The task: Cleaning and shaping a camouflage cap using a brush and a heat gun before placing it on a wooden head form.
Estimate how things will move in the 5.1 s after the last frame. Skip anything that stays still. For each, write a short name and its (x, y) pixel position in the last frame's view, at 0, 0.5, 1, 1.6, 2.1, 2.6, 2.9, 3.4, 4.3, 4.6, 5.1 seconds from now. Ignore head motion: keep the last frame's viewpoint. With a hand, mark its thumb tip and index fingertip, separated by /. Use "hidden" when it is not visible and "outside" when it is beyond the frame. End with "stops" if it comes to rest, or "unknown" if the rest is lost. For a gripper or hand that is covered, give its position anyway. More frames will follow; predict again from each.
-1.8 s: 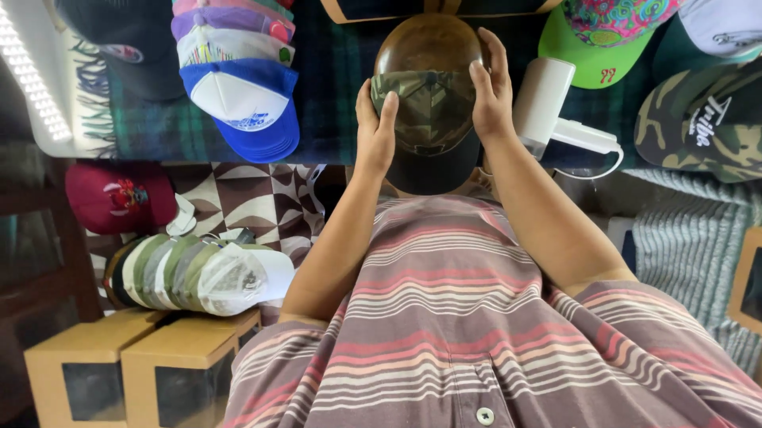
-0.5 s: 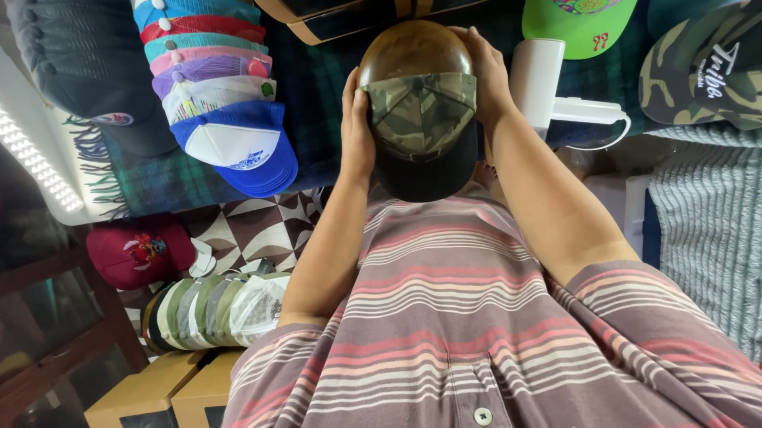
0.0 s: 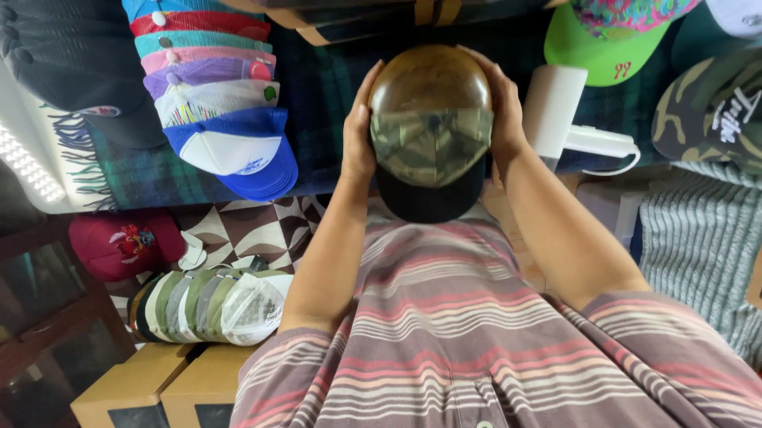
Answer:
camouflage cap with black brim and S logo: (430, 160) (432, 150) (432, 151) (432, 150) (432, 150) (434, 152) (433, 152) (436, 208) (459, 246) (462, 242) (469, 225)
left hand: (361, 101)/(378, 62) (364, 82)/(388, 55) (364, 77)/(393, 48) (361, 76)/(395, 50) (367, 75)/(396, 47) (369, 72)/(400, 49) (367, 73)/(397, 51) (349, 132)/(366, 110) (350, 211)/(401, 214) (351, 202)/(382, 194) (360, 201)/(391, 192)
right hand: (500, 61)/(462, 43) (499, 53)/(459, 44) (500, 52)/(461, 43) (499, 52)/(455, 43) (500, 59)/(468, 46) (503, 57)/(474, 49) (501, 59)/(476, 53) (511, 119)/(479, 114) (552, 207)/(540, 203) (551, 218)/(538, 199) (531, 193)/(509, 186)

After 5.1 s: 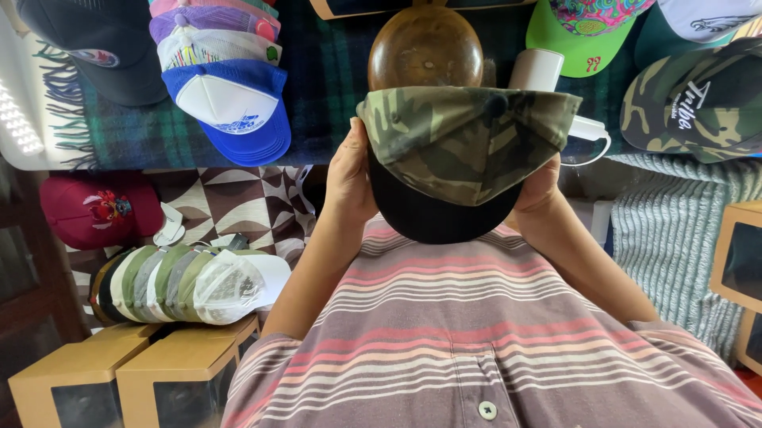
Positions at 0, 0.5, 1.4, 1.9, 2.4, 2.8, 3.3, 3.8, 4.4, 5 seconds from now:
camouflage cap with black brim and S logo: (458, 158) (466, 166) (424, 122) (427, 118) (424, 115) (426, 107) (427, 106) (436, 135) (463, 205) (359, 138)
left hand: (358, 122)/(388, 115) (351, 120)/(385, 118) (361, 91)/(367, 89) (361, 82)/(368, 68) (362, 68)/(373, 44) (368, 44)/(387, 20) (370, 35)/(390, 21) (350, 77)/(370, 63) (382, 251)/(416, 211) (374, 226)/(370, 217)
right hand: (515, 136)/(495, 127) (529, 125)/(505, 120) (488, 90)/(473, 95) (498, 55)/(480, 48) (493, 45)/(469, 29) (495, 27)/(462, 17) (494, 30)/(465, 26) (507, 58)/(473, 53) (500, 144)/(467, 159) (405, 95)/(374, 101)

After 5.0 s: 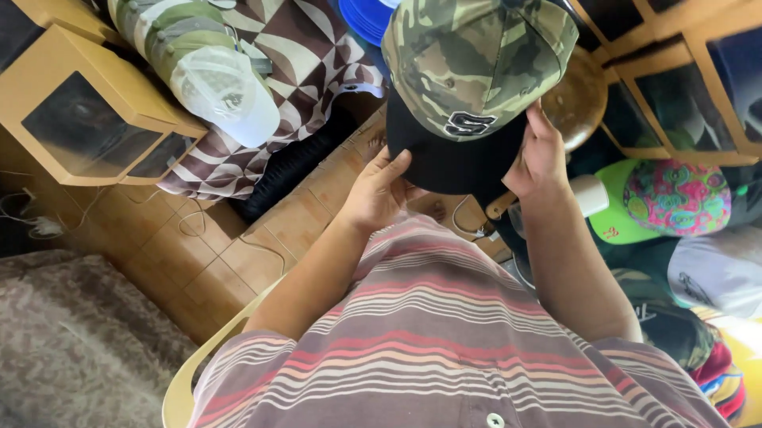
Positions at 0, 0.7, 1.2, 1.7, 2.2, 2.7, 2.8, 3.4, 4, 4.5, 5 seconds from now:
camouflage cap with black brim and S logo: (470, 86) outside outside outside outside stops
camouflage cap with white Tribe lettering: (664, 327) (664, 327) (664, 327) (664, 327) (664, 327) (664, 327) (664, 327) (664, 327) (616, 253) (618, 161) (534, 9)
left hand: (406, 153)/(411, 145) (243, 23)/(237, 18) (252, 12)/(251, 21) outside outside (313, 51)/(319, 40) (323, 54)/(333, 51) (587, 245)/(599, 242) (616, 215)/(611, 193) (618, 112)/(605, 118) outside
right hand: (532, 95)/(506, 77) outside (292, 1)/(296, 10) outside outside (380, 74)/(373, 71) (422, 91)/(415, 85) (627, 316)/(638, 306) (627, 308)/(640, 309) (660, 216)/(656, 210) (606, 56)/(617, 43)

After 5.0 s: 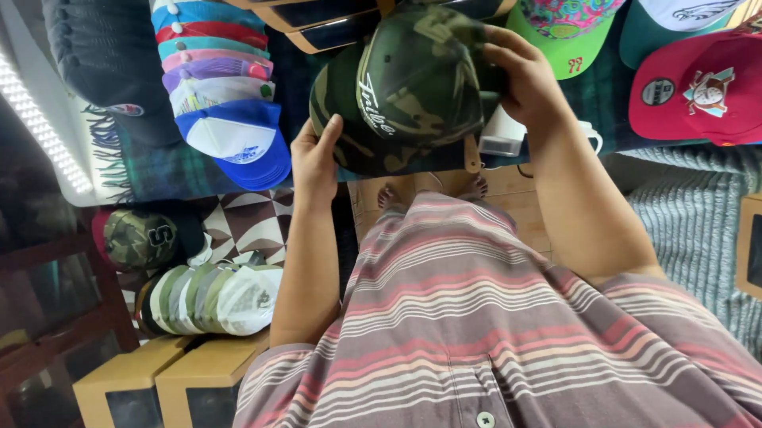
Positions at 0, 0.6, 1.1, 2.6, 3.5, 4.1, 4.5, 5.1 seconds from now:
camouflage cap with white Tribe lettering: (405, 89) (372, 103) (384, 102) (397, 102) (374, 93) (388, 100) stops
wooden brush: (473, 147) (473, 147) (473, 147) (473, 147) (473, 147) (473, 147) (473, 147) (466, 107)
left hand: (336, 118)/(338, 111) (337, 140)/(344, 143) (361, 158)/(359, 161) (366, 153)/(347, 142) (373, 64)/(377, 42) (356, 50)/(370, 33) (337, 51)/(361, 39) (349, 122)/(335, 91)
right hand: (486, 47)/(480, 25) (465, 39)/(456, 34) (440, 34)/(418, 31) (454, 39)/(434, 27) (397, 55)/(404, 27) (414, 46)/(407, 26) (449, 47)/(437, 42) (460, 164)/(459, 137)

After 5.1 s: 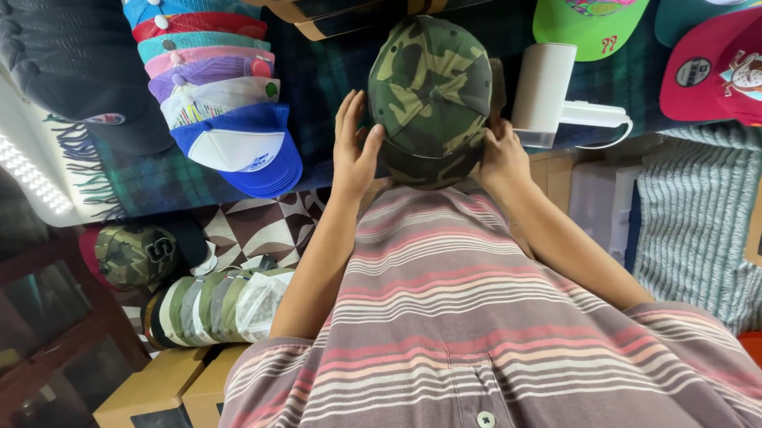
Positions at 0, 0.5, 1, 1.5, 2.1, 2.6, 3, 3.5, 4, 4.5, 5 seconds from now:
camouflage cap with white Tribe lettering: (429, 101) (432, 109) (420, 107) (420, 110) (435, 107) (441, 107) (445, 103) (454, 105) (461, 111) (463, 105) (460, 104)
wooden brush: (497, 97) (497, 124) (584, 92) (462, 45) (444, 14) (491, 22) (475, 4) (460, 43) (475, 79) (526, 29) (460, 9)
left hand: (381, 127)/(364, 93) (429, 130)/(414, 82) (421, 148)/(407, 107) (426, 145)/(430, 124) (429, 141)/(434, 122) (429, 140)/(435, 120) (427, 139)/(435, 123) (401, 75)/(391, 45) (396, 63)/(400, 35) (410, 62)/(405, 37) (410, 65)/(402, 40)
right hand: (487, 157)/(486, 128) (486, 153)/(490, 136) (595, 137)/(606, 115) (510, 74)/(513, 69) (478, 10)/outside (538, 27)/(526, 19) (498, 38)/(477, 2) (479, 82)/(469, 60) (488, 104)/(476, 74) (528, 63)/(511, 31) (476, 35)/(448, 11)

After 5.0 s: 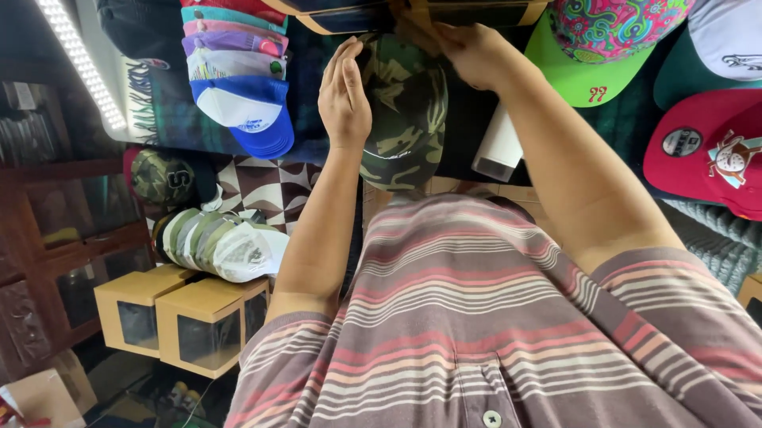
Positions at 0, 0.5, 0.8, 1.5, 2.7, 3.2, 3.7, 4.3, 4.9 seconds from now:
camouflage cap with white Tribe lettering: (400, 112) (403, 112) (392, 112) (395, 130) (396, 121) (397, 122) (387, 127) (387, 120) (382, 128)
wooden brush: (423, 29) (502, 105) (372, 87) (388, 102) (461, 97) (394, 204) (400, 83) (430, 156) (390, 29)
left hand: (347, 65)/(361, 45) (346, 64)/(364, 45) (318, 59)/(353, 43) (384, 60)/(396, 39) (389, 59)/(404, 37) (386, 55)/(401, 30) (383, 57)/(398, 32) (374, 51)/(391, 28) (337, 39)/outside
right hand: (451, 56)/(430, 29) (508, 142)/(503, 110) (405, 141)/(398, 99) (387, 157)/(392, 136) (443, 132)/(462, 111) (376, 232)/(394, 215) (408, 132)/(419, 104) (409, 185)/(434, 166) (420, 71)/(416, 74)

